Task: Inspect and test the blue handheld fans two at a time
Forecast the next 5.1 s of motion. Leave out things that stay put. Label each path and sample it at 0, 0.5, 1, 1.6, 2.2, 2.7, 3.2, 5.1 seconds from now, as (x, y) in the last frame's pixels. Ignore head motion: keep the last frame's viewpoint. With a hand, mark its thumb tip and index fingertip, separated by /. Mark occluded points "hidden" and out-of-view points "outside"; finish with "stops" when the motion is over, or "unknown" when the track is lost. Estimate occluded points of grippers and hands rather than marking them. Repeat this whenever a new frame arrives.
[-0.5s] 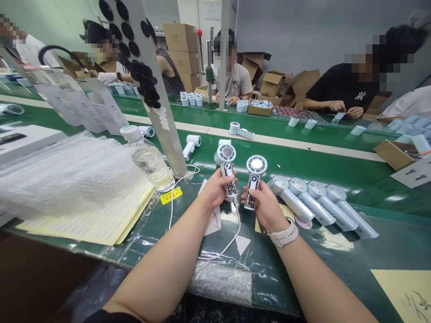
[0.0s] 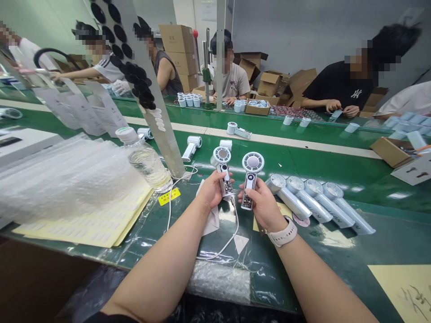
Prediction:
light blue handheld fan: (251, 179) (251, 182) (252, 182) (251, 186) (248, 194) (247, 191) (246, 192) (415, 203)
left hand: (228, 173)/(227, 170) (228, 174)/(227, 172) (228, 175)/(227, 172) (228, 175)/(226, 171) (229, 174)/(228, 171) (231, 175)/(230, 171) (232, 176)/(230, 171) (237, 179)/(229, 176)
right hand: (243, 189)/(247, 181) (246, 185)/(247, 186) (246, 184)/(246, 185) (262, 175)/(243, 181) (250, 178)/(238, 188) (253, 183)/(242, 183) (251, 183)/(238, 181) (330, 201)/(318, 200)

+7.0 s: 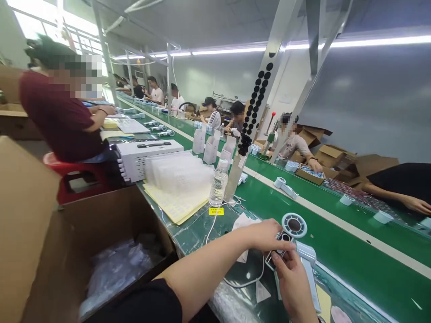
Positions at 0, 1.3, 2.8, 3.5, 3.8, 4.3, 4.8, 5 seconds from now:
light blue handheld fan: (288, 237) (259, 242) (260, 253) (260, 253) (262, 251) (239, 252) (229, 242) (254, 255)
translucent bubble bag: hidden (197, 186) (191, 181) (221, 218) (225, 226) (226, 235) (233, 227) (264, 232)
right hand: (272, 249)/(276, 242) (250, 264)/(252, 250) (262, 253)/(255, 261) (254, 256)/(255, 249) (255, 255)/(255, 249) (240, 260)/(234, 262) (235, 264)/(236, 267) (262, 249)/(250, 261)

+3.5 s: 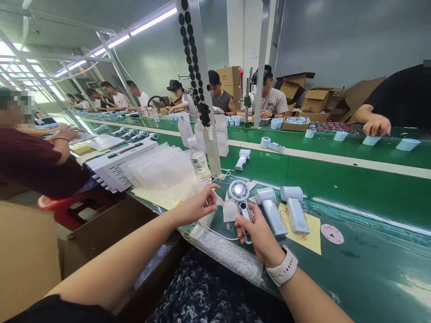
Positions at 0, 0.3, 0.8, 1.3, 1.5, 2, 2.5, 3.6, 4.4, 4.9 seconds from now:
light blue handheld fan: (243, 209) (244, 207) (227, 215) (214, 211) (236, 213) (210, 228) (192, 228) hidden hidden hidden
light blue handheld fan: (295, 208) (295, 208) (295, 208) (295, 208) (295, 208) (295, 208) (295, 208) (292, 205) (290, 195) (254, 176)
light blue handheld fan: (242, 160) (242, 160) (242, 160) (242, 160) (242, 160) (242, 160) (242, 160) (242, 160) (258, 160) (213, 166)
translucent bubble bag: (192, 193) (203, 199) (202, 206) (203, 197) (228, 190) (212, 217) (190, 225) hidden hidden hidden
left hand: (214, 207)/(218, 193) (221, 218)/(220, 217) (217, 200)/(213, 199) (225, 227)/(232, 229) (226, 220)/(229, 224) (214, 195)/(204, 193) (180, 193)/(164, 185) (259, 179)/(259, 175) (253, 174)/(250, 166) (233, 166)/(247, 176)
right hand: (234, 214)/(241, 208) (236, 213)/(240, 208) (228, 221)/(226, 225) (222, 226)/(225, 228) (239, 206)/(235, 219) (226, 280)/(212, 219) (264, 212)/(243, 209) (297, 197)/(306, 194) (283, 190)/(287, 191) (251, 175)/(257, 168)

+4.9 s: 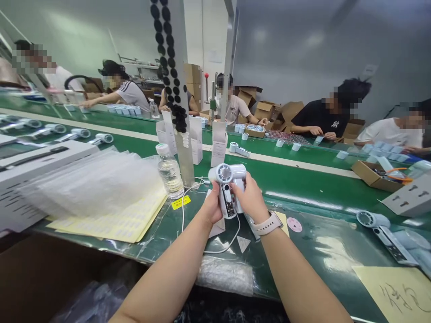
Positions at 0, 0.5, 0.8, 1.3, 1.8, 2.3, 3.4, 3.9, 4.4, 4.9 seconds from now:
light blue handheld fan: (238, 186) (227, 185) (226, 185) (227, 186) (229, 186) (225, 185) (227, 185) (245, 203) (249, 209) (255, 225)
light blue handheld fan: (226, 189) (205, 189) (209, 188) (221, 191) (223, 190) (221, 189) (225, 192) (234, 194) (239, 198) (253, 206)
white charging cable: (228, 249) (228, 249) (233, 261) (232, 272) (230, 278) (232, 276) (230, 267) (233, 261) stops
white wiping cloth: (217, 228) (217, 228) (217, 228) (217, 228) (217, 228) (217, 228) (217, 226) (257, 187) (255, 189) (265, 197)
left hand: (216, 177)/(230, 186) (206, 174)/(223, 183) (200, 175)/(220, 185) (202, 177)/(221, 189) (208, 179)/(223, 190) (198, 176)/(218, 188) (202, 175)/(220, 187) (217, 187)/(237, 204) (228, 193)/(243, 214) (239, 197)/(247, 225)
right hand: (234, 184)/(237, 176) (232, 203)/(227, 197) (235, 210)/(230, 210) (226, 217)/(226, 224) (229, 212)/(229, 223) (230, 210)/(232, 223) (225, 220)/(218, 214) (258, 180)/(256, 175) (254, 183)/(247, 185) (263, 191)/(248, 189)

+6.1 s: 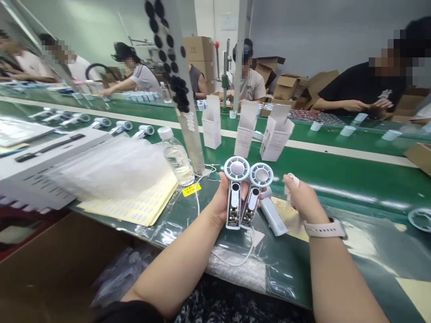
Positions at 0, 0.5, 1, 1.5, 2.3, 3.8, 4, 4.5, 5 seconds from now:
light blue handheld fan: (255, 193) (251, 180) (271, 176) (271, 181) (267, 177) (262, 181) stops
light blue handheld fan: (235, 189) (233, 189) (242, 176) (237, 172) (237, 173) (238, 176) (239, 176) (238, 174) (235, 172)
white wiping cloth: (292, 190) (244, 216) stops
left hand: (221, 174)/(241, 201) (225, 183)/(244, 180) (238, 178)/(246, 174) (243, 181)/(241, 173) (245, 186)/(245, 172) (246, 183)/(244, 173) (245, 183)/(244, 172) (244, 183)/(243, 173) (244, 186)/(240, 171)
right hand: (281, 174)/(284, 190) (253, 187)/(244, 180) (258, 184)/(261, 175) (272, 180)/(265, 178) (258, 187)/(264, 175) (258, 183)/(258, 181) (258, 183)/(258, 182) (258, 183)/(259, 183) (260, 182)/(261, 184)

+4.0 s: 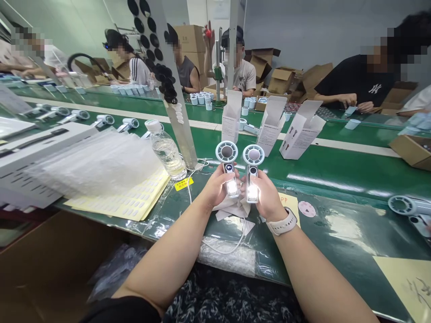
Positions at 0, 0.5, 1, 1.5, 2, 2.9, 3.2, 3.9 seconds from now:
light blue handheld fan: (253, 173) (253, 173) (255, 173) (259, 172) (257, 173) (261, 175) (270, 172) (263, 175)
light blue handheld fan: (229, 169) (228, 167) (225, 165) (229, 167) (232, 169) (235, 172) (239, 171) (240, 172)
left hand: (235, 175)/(234, 165) (234, 176)/(233, 166) (234, 178)/(231, 164) (237, 180)/(233, 167) (227, 162)/(228, 166) (233, 166)/(240, 169) (239, 174)/(238, 167) (235, 170)/(235, 171)
right hand: (248, 175)/(248, 174) (248, 175)/(249, 175) (250, 174)/(251, 176) (258, 168)/(259, 172) (264, 164)/(253, 169) (265, 167)/(259, 170) (279, 165)/(270, 162) (262, 170)/(260, 165)

